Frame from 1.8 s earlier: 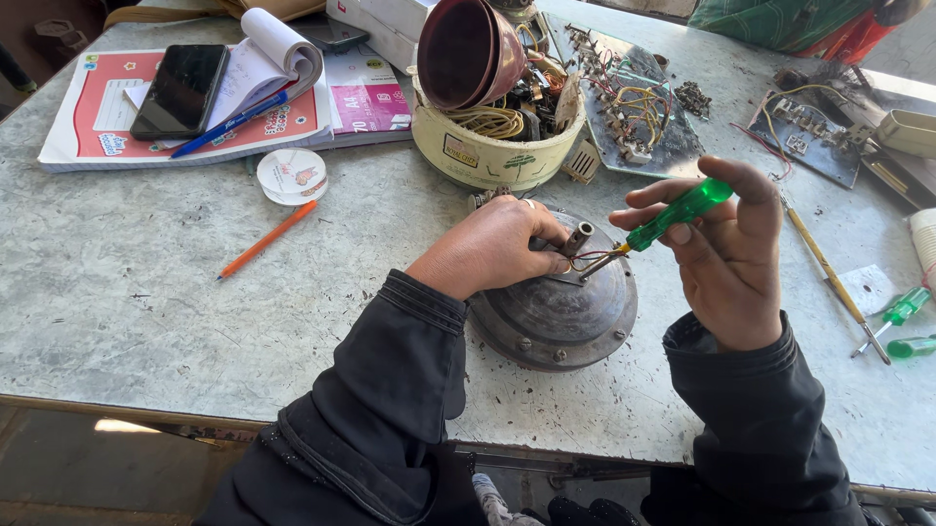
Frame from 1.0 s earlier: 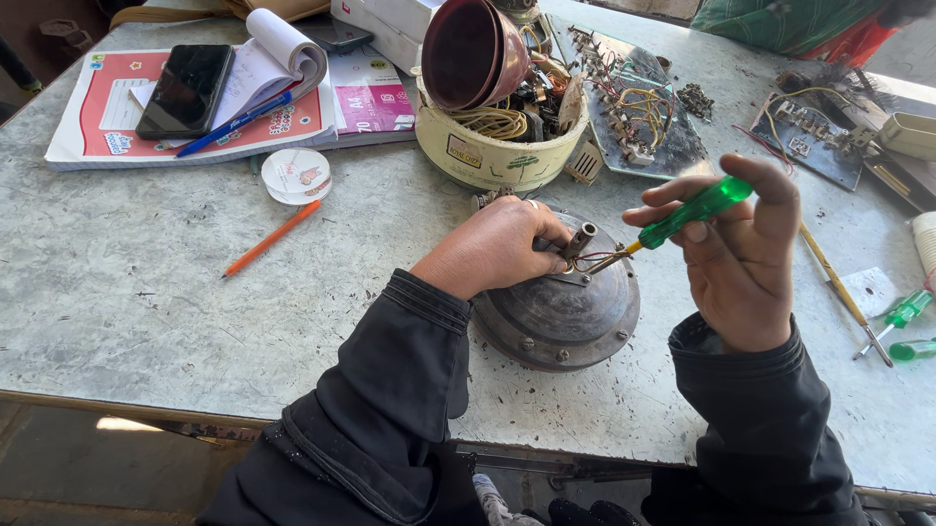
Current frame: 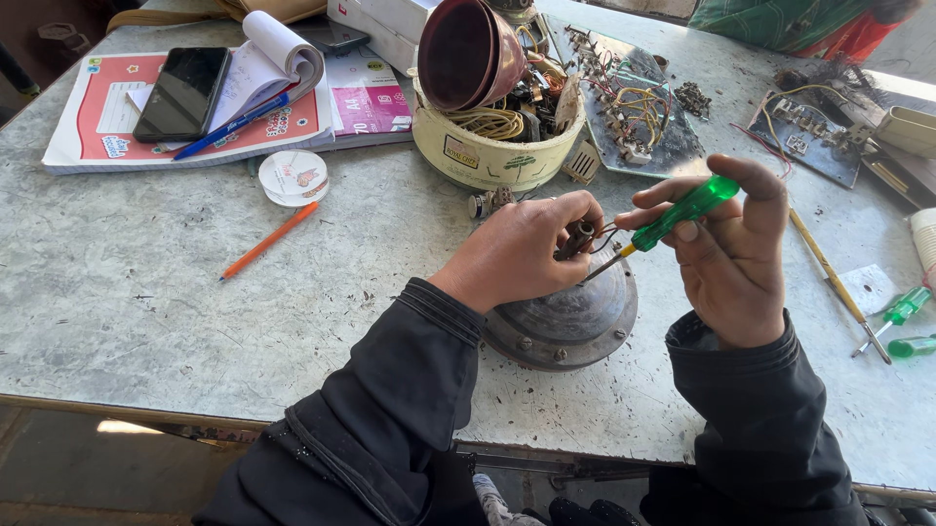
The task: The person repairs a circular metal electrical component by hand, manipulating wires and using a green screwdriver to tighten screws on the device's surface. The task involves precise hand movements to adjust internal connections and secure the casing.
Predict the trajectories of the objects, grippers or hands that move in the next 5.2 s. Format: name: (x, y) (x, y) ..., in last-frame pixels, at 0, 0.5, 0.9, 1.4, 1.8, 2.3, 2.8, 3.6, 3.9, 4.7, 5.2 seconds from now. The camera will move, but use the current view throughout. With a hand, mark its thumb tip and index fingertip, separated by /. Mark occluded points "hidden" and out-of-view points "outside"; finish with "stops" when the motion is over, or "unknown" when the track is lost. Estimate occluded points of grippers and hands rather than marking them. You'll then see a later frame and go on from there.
green-handled screwdriver: (665, 224) (662, 225) (655, 227) (667, 234) (664, 224) (662, 223) (666, 223) (642, 243) (696, 222) (710, 196) (675, 193)
left hand: (592, 259)/(593, 228) (589, 255)/(592, 227) (587, 260)/(587, 233) (588, 262)/(589, 235) (587, 260)/(591, 230) (585, 260)/(586, 233) (586, 262)/(589, 235) (587, 265)/(589, 236) (592, 265)/(582, 227) (594, 266)/(597, 225) (586, 272)/(575, 239)
right hand: (685, 226)/(717, 171) (681, 228)/(714, 175) (661, 232)/(696, 179) (652, 227)/(709, 186) (676, 227)/(717, 145) (680, 222)/(714, 162) (680, 227)/(715, 170) (646, 257)/(681, 202) (712, 216)/(766, 172) (737, 182)/(786, 142) (690, 189)/(725, 147)

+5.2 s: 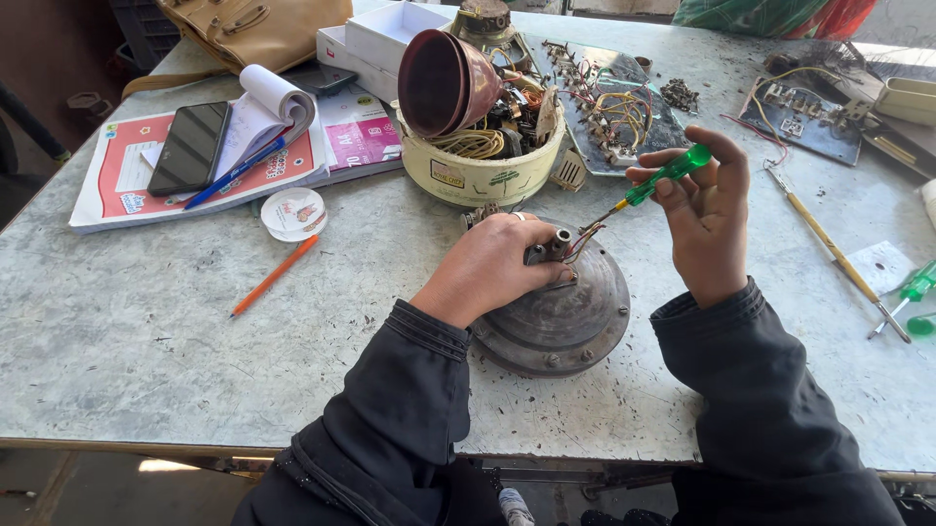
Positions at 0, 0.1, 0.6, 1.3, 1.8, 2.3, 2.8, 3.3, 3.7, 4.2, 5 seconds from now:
green-handled screwdriver: (649, 187) (649, 187) (630, 185) (629, 194) (630, 198) (627, 199) (628, 196) (634, 197) (645, 187) (649, 189) (658, 198)
left hand: (569, 275)/(557, 244) (570, 275)/(557, 244) (572, 275)/(560, 249) (578, 260)/(586, 234) (561, 223)/(551, 187) (576, 261)/(577, 227) (570, 255)/(577, 231) (571, 255)/(577, 233) (568, 256)/(574, 234) (565, 255)/(570, 232) (560, 255)/(572, 234)
right hand: (664, 181)/(691, 136) (662, 180)/(689, 135) (633, 177)/(669, 120) (623, 175)/(651, 125) (632, 175)/(652, 130) (634, 187)/(649, 130) (616, 188)/(638, 129) (612, 189)/(635, 131) (624, 179)/(646, 126) (623, 191)/(649, 130) (634, 198)/(672, 136)

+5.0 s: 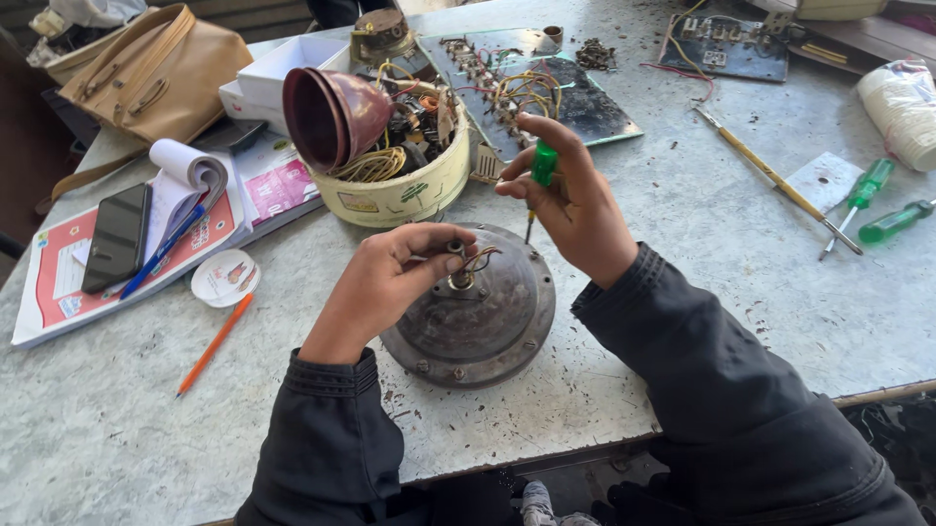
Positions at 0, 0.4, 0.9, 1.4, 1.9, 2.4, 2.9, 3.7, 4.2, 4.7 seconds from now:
green-handled screwdriver: (538, 183) (543, 189) (534, 208) (545, 229) (547, 224) (512, 275) (504, 270) (496, 270) (486, 277) (495, 274)
round metal fan motor: (468, 304) (452, 311) (443, 317) (462, 308) (457, 311) (430, 326) (417, 328) (423, 322) stops
left hand: (458, 263)/(470, 238) (452, 268)/(464, 244) (440, 278)/(450, 251) (447, 278)/(450, 254) (465, 269)/(469, 239) (452, 269)/(442, 244) (442, 253)/(430, 231) (452, 255)/(427, 244) (454, 255)/(429, 244) (449, 239)/(435, 244)
right hand: (519, 187)/(527, 119) (534, 181)/(539, 117) (501, 199)/(522, 155) (538, 251)/(544, 228) (530, 241)/(537, 223) (488, 301)/(474, 286) (486, 296)/(472, 274) (475, 292)/(461, 276) (469, 295)/(465, 271) (470, 294)/(480, 270)

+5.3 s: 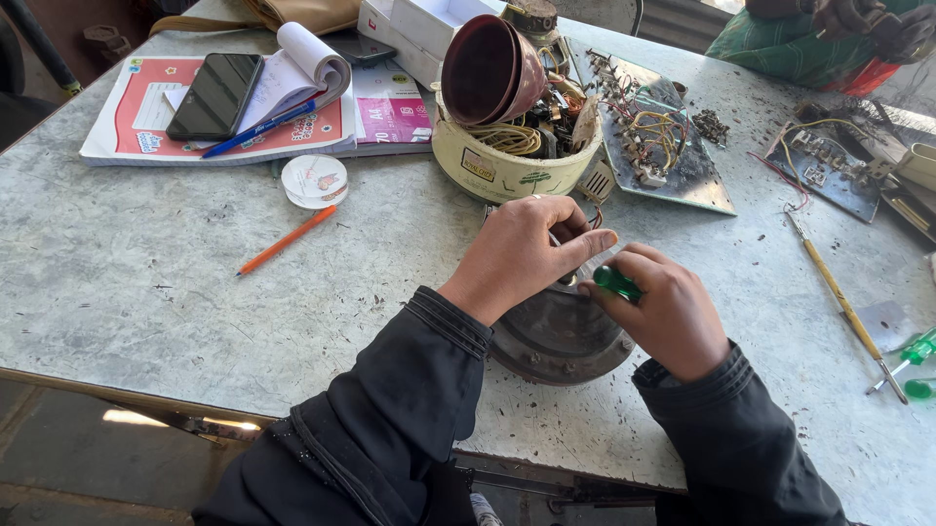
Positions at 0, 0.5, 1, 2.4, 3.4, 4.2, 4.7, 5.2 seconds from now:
green-handled screwdriver: (620, 285) (627, 284) (630, 283) (628, 282) (644, 265) (688, 250) (690, 253) (679, 244)
left hand: (614, 242)/(580, 237) (613, 240)/(582, 233) (613, 242)/(584, 236) (613, 241)/(582, 234) (613, 241)/(583, 232) (636, 278)/(621, 227) (633, 291)/(621, 273) (631, 286)/(621, 268)
right hand: (590, 290)/(608, 279) (599, 296)/(594, 275) (594, 292)/(600, 277) (588, 295)/(599, 278) (613, 272)/(617, 247) (728, 239)/(756, 208) (717, 239)/(753, 192) (692, 246)/(763, 172)

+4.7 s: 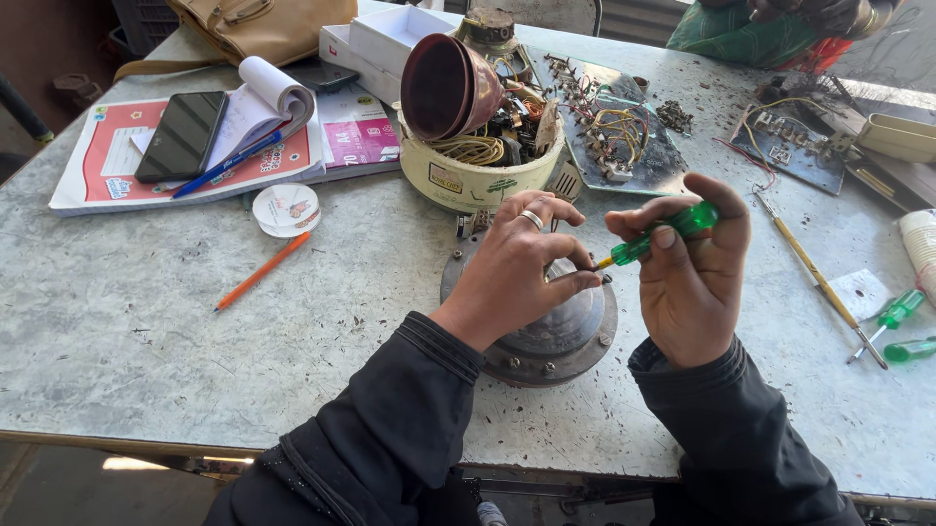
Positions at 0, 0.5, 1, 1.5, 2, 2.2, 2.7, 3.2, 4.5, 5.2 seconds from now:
green-handled screwdriver: (643, 245) (631, 238) (628, 245) (621, 243) (616, 242) (615, 240) (668, 224) (662, 229) (656, 235) (654, 238)
left hand: (595, 287)/(583, 270) (593, 282)/(583, 266) (599, 280)/(585, 265) (595, 281)/(586, 265) (592, 284)/(580, 265) (591, 283)/(585, 265) (585, 281)/(589, 237) (581, 281)/(584, 243) stops
right hand: (667, 230)/(695, 182) (644, 238)/(700, 162) (628, 243)/(674, 185) (615, 246)/(676, 179) (624, 246)/(682, 184) (626, 243)/(667, 186) (681, 217)/(709, 163) (659, 220)/(703, 171) (671, 214)/(677, 168) (656, 211)/(673, 169)

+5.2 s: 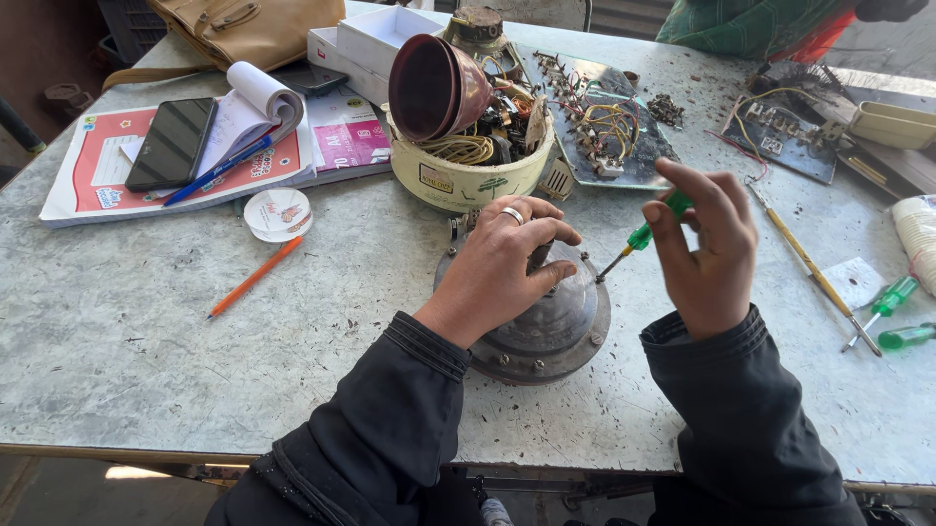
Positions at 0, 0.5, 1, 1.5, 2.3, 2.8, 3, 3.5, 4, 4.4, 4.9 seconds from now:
right hand: (648, 204)/(663, 161) (658, 209)/(669, 163) (648, 211)/(669, 165) (637, 211)/(656, 163) (648, 208)/(659, 167) (646, 214)/(652, 172) (640, 213)/(651, 173) (644, 207)/(658, 178) (639, 214)/(660, 162) (627, 222)/(655, 163) (636, 213)/(647, 175)

